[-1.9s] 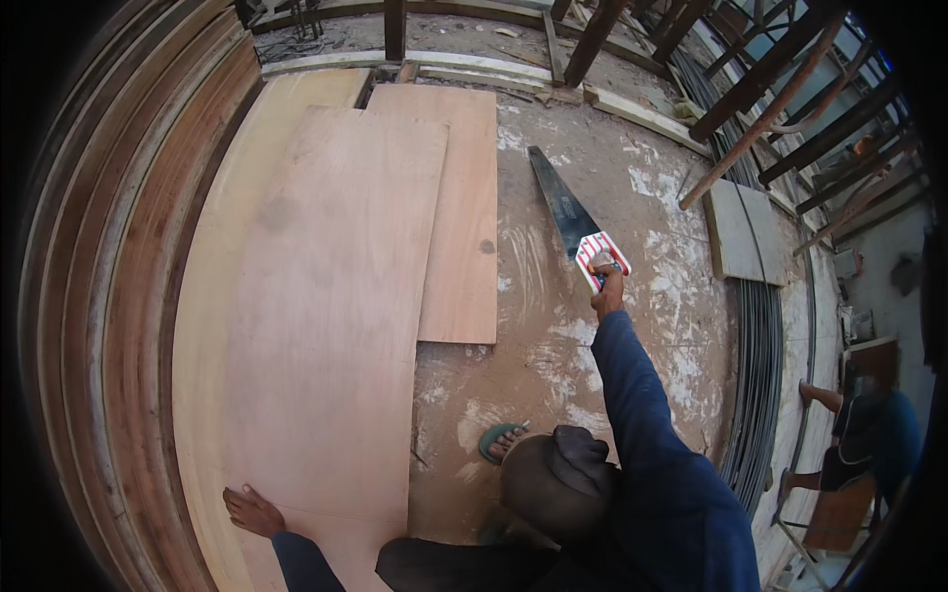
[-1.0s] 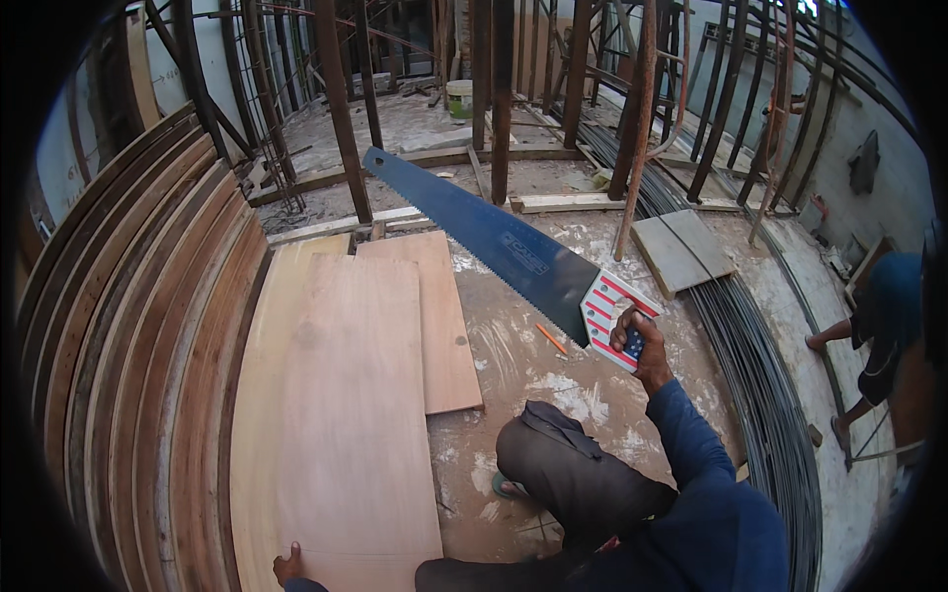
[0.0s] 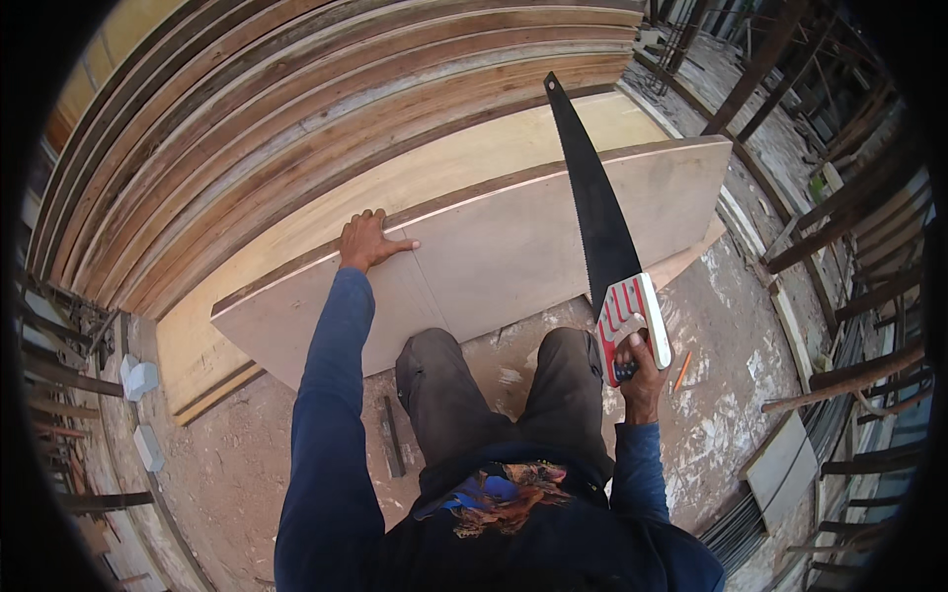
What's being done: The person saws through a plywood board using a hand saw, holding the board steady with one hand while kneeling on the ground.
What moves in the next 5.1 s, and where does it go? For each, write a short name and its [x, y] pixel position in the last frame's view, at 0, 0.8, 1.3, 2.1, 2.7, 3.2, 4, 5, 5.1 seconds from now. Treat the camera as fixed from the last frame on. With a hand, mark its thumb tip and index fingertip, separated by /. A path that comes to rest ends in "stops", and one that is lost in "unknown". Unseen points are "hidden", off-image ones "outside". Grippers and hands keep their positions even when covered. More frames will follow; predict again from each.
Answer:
hand saw with red-and-white striped handle: [604, 237] [532, 248] [542, 238] [539, 276] [486, 280] [493, 309] [460, 305] [448, 293] [445, 294]
large plywood board with pencil line: [496, 252] [528, 258] [568, 241] [555, 252] [526, 250] [486, 274] [506, 251] [482, 261] [481, 260]
left hand: [420, 248]/[383, 220] [428, 266]/[381, 236] [423, 272]/[385, 246] [446, 267]/[418, 238] [414, 255]/[389, 226] [425, 254]/[395, 227] [418, 239]/[392, 224] stops
right hand: [636, 335]/[634, 327] [564, 332]/[577, 285] [566, 323]/[578, 279] [567, 372]/[588, 330] [508, 377]/[530, 335] [534, 400]/[550, 361] [496, 387]/[507, 347] [484, 381]/[495, 340] [483, 379]/[494, 339]

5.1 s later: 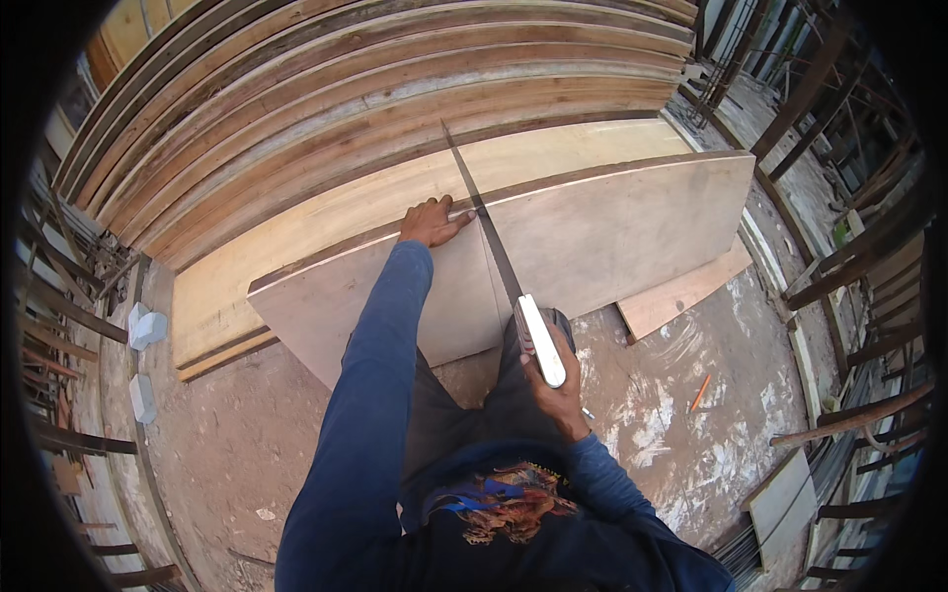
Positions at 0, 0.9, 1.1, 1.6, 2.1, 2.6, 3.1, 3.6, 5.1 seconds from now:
hand saw with red-and-white striped handle: [502, 265] [501, 260] [499, 262] [519, 257] [521, 294] [530, 321] [533, 330] [517, 300] [498, 262]
large plywood board with pencil line: [530, 249] [550, 241] [553, 234] [534, 245] [528, 245] [527, 250] [529, 252] [525, 251] [533, 251]
left hand: [476, 214]/[448, 204] [464, 212]/[432, 210] [463, 210]/[432, 206] [469, 211]/[437, 209] [468, 209]/[435, 208] [466, 207]/[434, 206] [469, 206]/[435, 205] [468, 206]/[435, 204] [450, 240]/[422, 210]
right hand: [527, 355]/[544, 316] [519, 346]/[534, 306] [513, 351]/[530, 309] [537, 363]/[556, 324] [550, 395]/[567, 356] [558, 420]/[574, 382] [558, 426]/[574, 386] [548, 395]/[559, 352] [517, 346]/[531, 307]

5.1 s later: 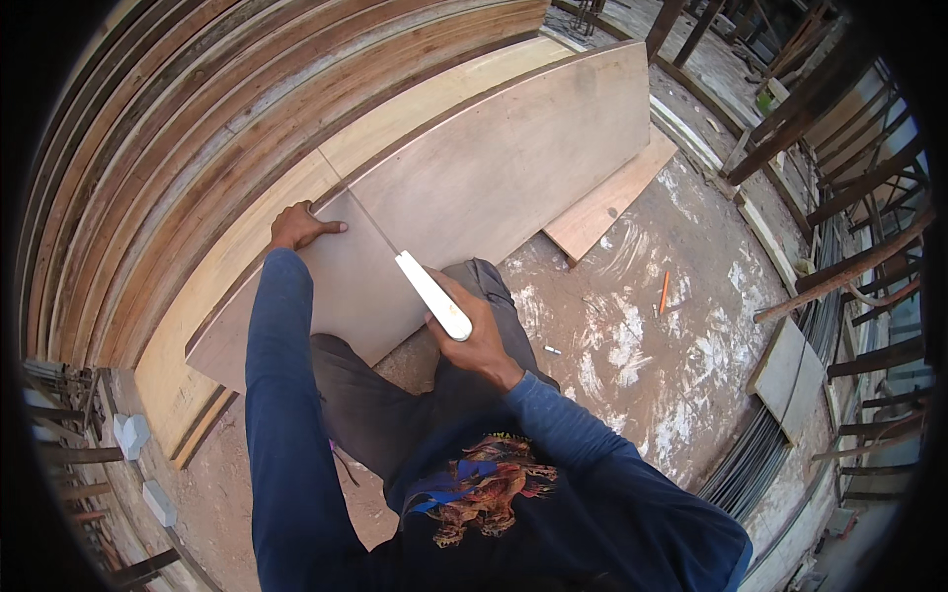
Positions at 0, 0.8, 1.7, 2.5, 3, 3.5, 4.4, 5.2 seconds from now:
hand saw with red-and-white striped handle: [385, 240] [433, 300] [423, 284] [359, 181] [363, 184] [354, 191] [378, 197] [449, 312]
large plywood board with pencil line: [437, 210] [424, 222] [424, 223] [446, 203] [450, 204] [439, 207] [457, 201] [427, 216]
left hand: [347, 231]/[314, 210] [352, 231]/[318, 211] [355, 235]/[320, 216] [362, 232]/[327, 213] [367, 233]/[333, 215] [359, 239]/[325, 220] [362, 234]/[325, 217] [356, 232]/[320, 212]
right hand: [435, 319]/[435, 274] [489, 375]/[484, 332] [487, 366]/[481, 323] [419, 263]/[413, 222] [419, 263]/[415, 227] [417, 266]/[410, 227] [434, 282]/[426, 236] [500, 386]/[495, 343]

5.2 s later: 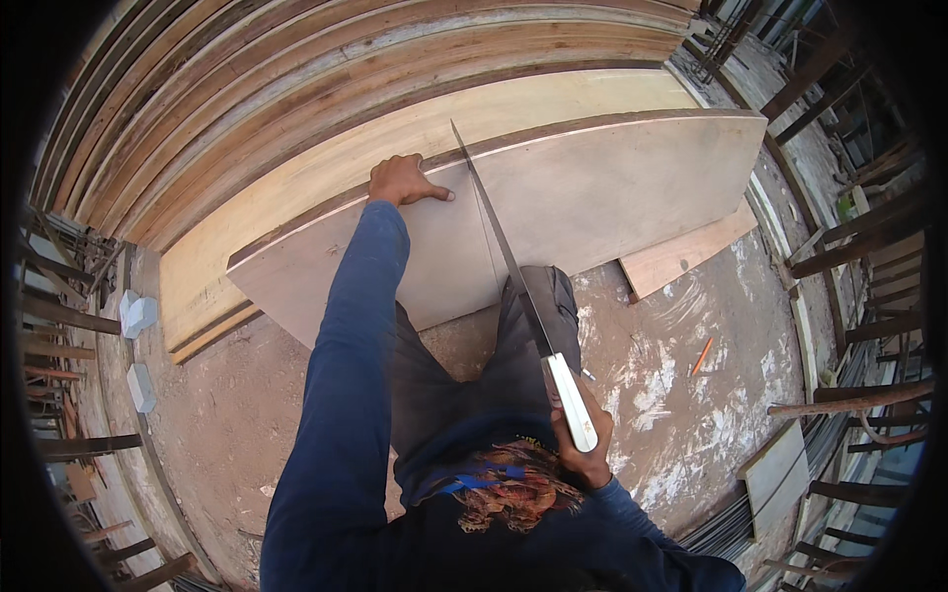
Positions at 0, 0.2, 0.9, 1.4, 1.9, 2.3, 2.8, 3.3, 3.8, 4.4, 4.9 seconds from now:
hand saw with red-and-white striped handle: [530, 308] [478, 151] [529, 293] [474, 156] [469, 153] [471, 148] [493, 182] [493, 158] [486, 149] [477, 185] [485, 204]
large plywood board with pencil line: [524, 207] [543, 201] [520, 217] [541, 205] [541, 200] [542, 198] [537, 206] [553, 204] [555, 197] [528, 211] [528, 210]
right hand: [555, 393]/[565, 351] [513, 254]/[520, 213] [557, 380]/[566, 338] [496, 240]/[508, 195] [480, 222]/[501, 182] [493, 227]/[501, 180] [529, 275]/[533, 237] [522, 261]/[529, 222] [517, 246]/[523, 210] [520, 272]/[527, 240] [526, 297]/[536, 263]

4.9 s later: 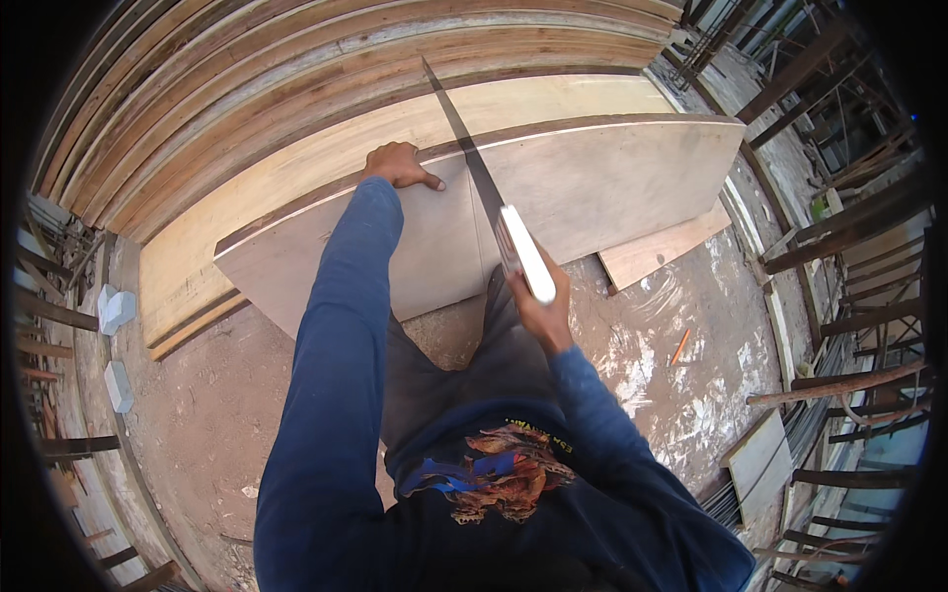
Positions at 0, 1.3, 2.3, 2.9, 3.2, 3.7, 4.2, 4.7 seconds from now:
hand saw with red-and-white striped handle: [487, 189] [496, 139] [484, 142] [504, 222] [499, 164] [482, 157] [476, 150] [487, 172]
large plywood board with pencil line: [521, 201] [546, 191] [535, 195] [515, 213] [536, 202] [548, 187] [553, 189] [534, 206]
left hand: [449, 188]/[420, 160] [455, 193]/[425, 163] [449, 196]/[420, 166] [445, 200]/[412, 169] [455, 199]/[421, 167] [428, 189]/[405, 159] [419, 191]/[397, 171] [442, 197]/[410, 173]
right hand: [524, 280]/[533, 249] [524, 238]/[528, 203] [507, 234]/[515, 197] [531, 317]/[540, 272] [523, 267]/[531, 222] [485, 247]/[506, 199] [475, 253]/[496, 204] [492, 249]/[512, 206]

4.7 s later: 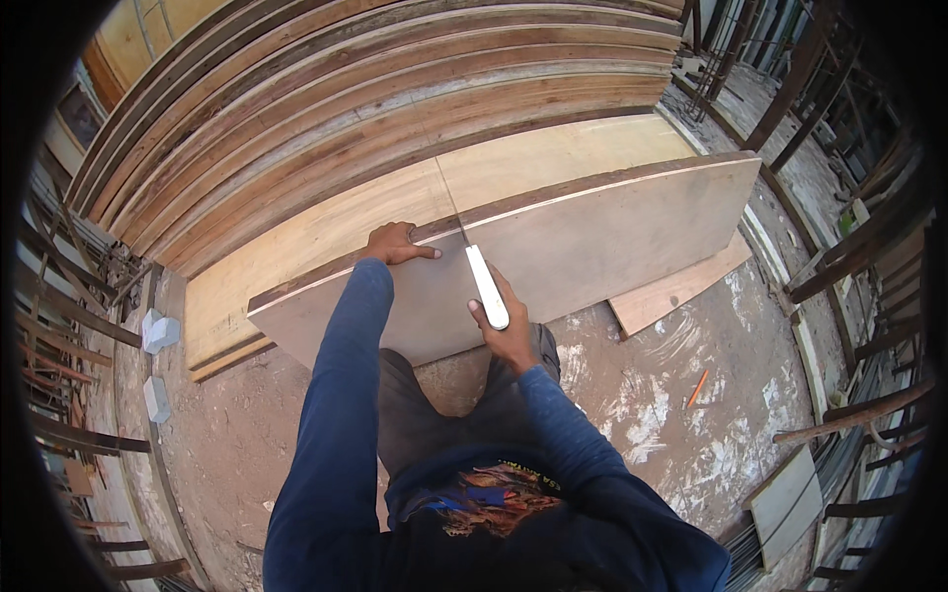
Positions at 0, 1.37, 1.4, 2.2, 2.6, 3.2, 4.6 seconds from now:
hand saw with red-and-white striped handle: [465, 235] [466, 232] [466, 231] [458, 218] [491, 297] [487, 305] [495, 324]
large plywood board with pencil line: [527, 259] [539, 258] [540, 257] [522, 255] [512, 259] [502, 263] [496, 264]
right hand: [473, 303]/[489, 263] [491, 301]/[496, 257] [490, 302]/[494, 258] [489, 289]/[491, 251] [524, 378]/[530, 339] [521, 385]/[526, 346] [523, 388]/[529, 352]

